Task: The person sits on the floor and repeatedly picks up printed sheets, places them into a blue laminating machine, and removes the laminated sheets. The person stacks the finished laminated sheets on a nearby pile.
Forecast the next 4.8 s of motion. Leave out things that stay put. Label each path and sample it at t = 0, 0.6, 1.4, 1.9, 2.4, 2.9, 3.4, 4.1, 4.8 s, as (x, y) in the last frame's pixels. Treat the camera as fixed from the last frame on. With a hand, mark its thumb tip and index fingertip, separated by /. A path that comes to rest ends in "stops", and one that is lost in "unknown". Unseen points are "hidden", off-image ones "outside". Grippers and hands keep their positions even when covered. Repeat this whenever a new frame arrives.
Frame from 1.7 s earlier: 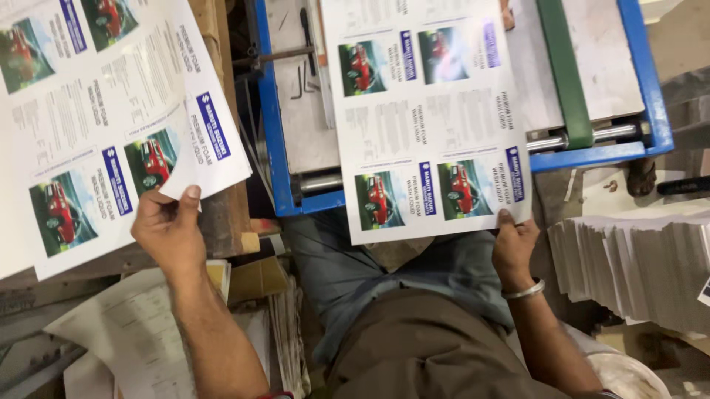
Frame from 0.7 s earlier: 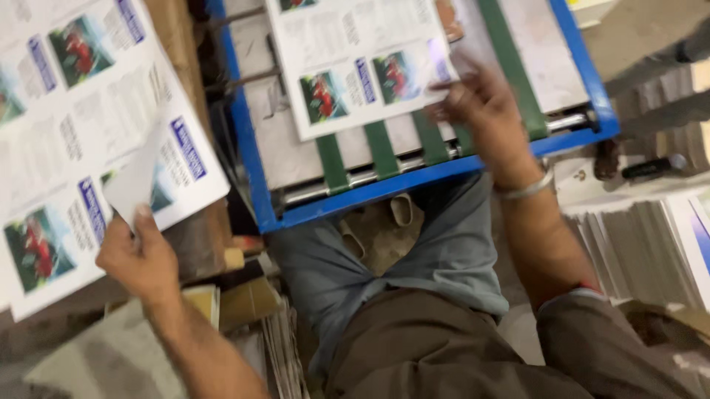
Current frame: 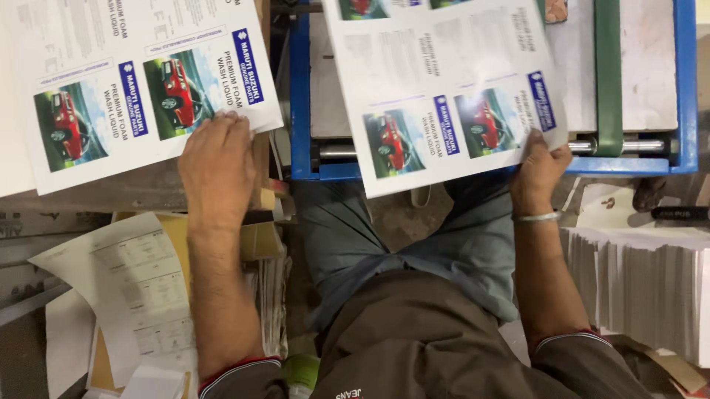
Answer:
printed car label sheet: (444, 61) (455, 80) (448, 25) (448, 25) hidden hidden hidden hidden hidden
printed car label sheet: (139, 55) (139, 55) (132, 111) (363, 79) (468, 78) (453, 63) (442, 39) hidden hidden
printed car label sheet: hidden hidden (134, 73) (134, 73) (134, 73) (134, 73) (206, 114) (467, 70) (453, 69)
printed car label sheet: hidden hidden hidden hidden hidden hidden (44, 134) (131, 105) (141, 72)
left hand: (250, 136)/(243, 122) (250, 151)/(245, 144) (171, 109)/(162, 117) (321, 175)/(302, 144) (236, 141)/(233, 134) (241, 151)/(231, 131) (329, 153)/(329, 132) (230, 113)/(221, 115) (233, 133)/(219, 140)
right hand: (535, 131)/(539, 119) (526, 180)/(530, 168) (459, 161)/(451, 149) (490, 124)/(493, 106) (552, 186)/(557, 167) (539, 144)/(533, 137) (411, 170)/(399, 142) (542, 155)/(560, 134) (528, 170)/(535, 163)

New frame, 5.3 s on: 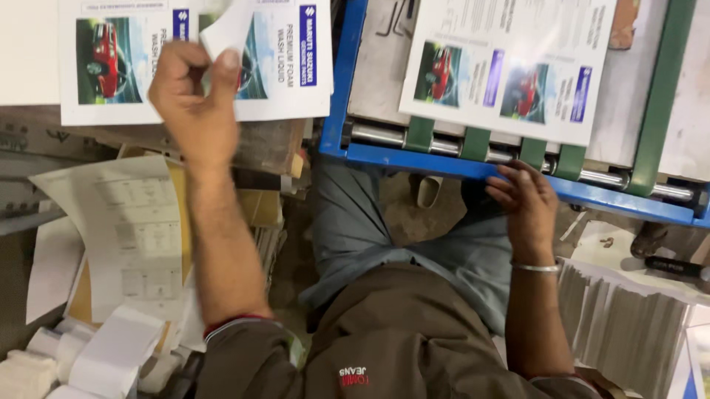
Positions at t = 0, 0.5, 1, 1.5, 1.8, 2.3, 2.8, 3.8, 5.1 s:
printed car label sheet: (183, 44) (406, 61) (517, 79) (501, 89) (504, 55) (548, 41) hidden hidden hidden
printed car label sheet: (288, 61) (288, 61) (189, 19) outside outside (342, 43) (505, 65) (501, 54) hidden
printed car label sheet: hidden hidden hidden hidden hidden (202, 15) (202, 15) outside (533, 49)
left hand: (239, 60)/(228, 67) (371, 152)/(360, 118) (276, 86)/(262, 93) (289, 99)/(281, 91) (277, 83)/(271, 68) (448, 197)/(456, 178) (388, 194)/(387, 179) (263, 84)/(249, 86) (282, 113)/(283, 107)
right hand: (525, 171)/(516, 159) (515, 130)/(517, 114) (582, 191)/(589, 177) (555, 210)/(560, 197) (556, 167)/(548, 159) (455, 157)/(452, 140) (577, 170)/(589, 155) (543, 181)/(537, 173) (577, 154)/(585, 143)

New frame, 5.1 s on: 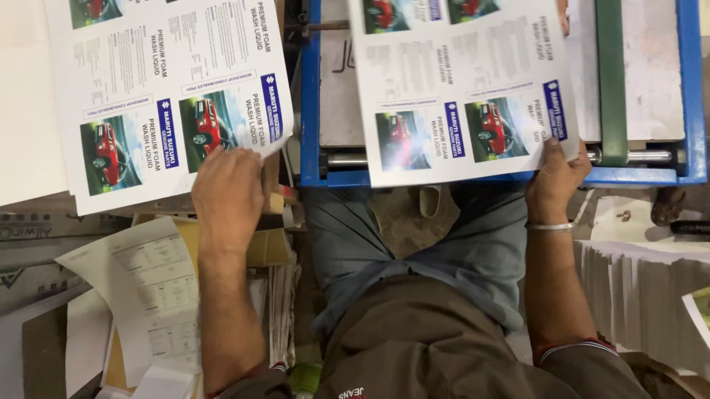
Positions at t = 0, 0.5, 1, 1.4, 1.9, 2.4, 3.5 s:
printed car label sheet: (460, 61) (458, 86) (478, 7) (478, 7) (478, 7) hidden hidden
printed car label sheet: (172, 67) (170, 60) (169, 56) (163, 35) (294, 36) (469, 61) outside
printed car label sheet: hidden hidden hidden (224, 49) (224, 49) (224, 49) outside
left hand: (256, 163)/(256, 158) (245, 147)/(239, 148) (241, 155)/(227, 152) (182, 150)/(178, 140) (391, 190)/(387, 153) (246, 186)/(247, 171) (146, 138)/(127, 119)
right hand: (550, 137)/(555, 125) (530, 190)/(533, 181) (512, 158)/(506, 151) (458, 159)/(448, 148) (406, 132)/(402, 122) (546, 145)/(551, 131) (442, 149)/(431, 132)

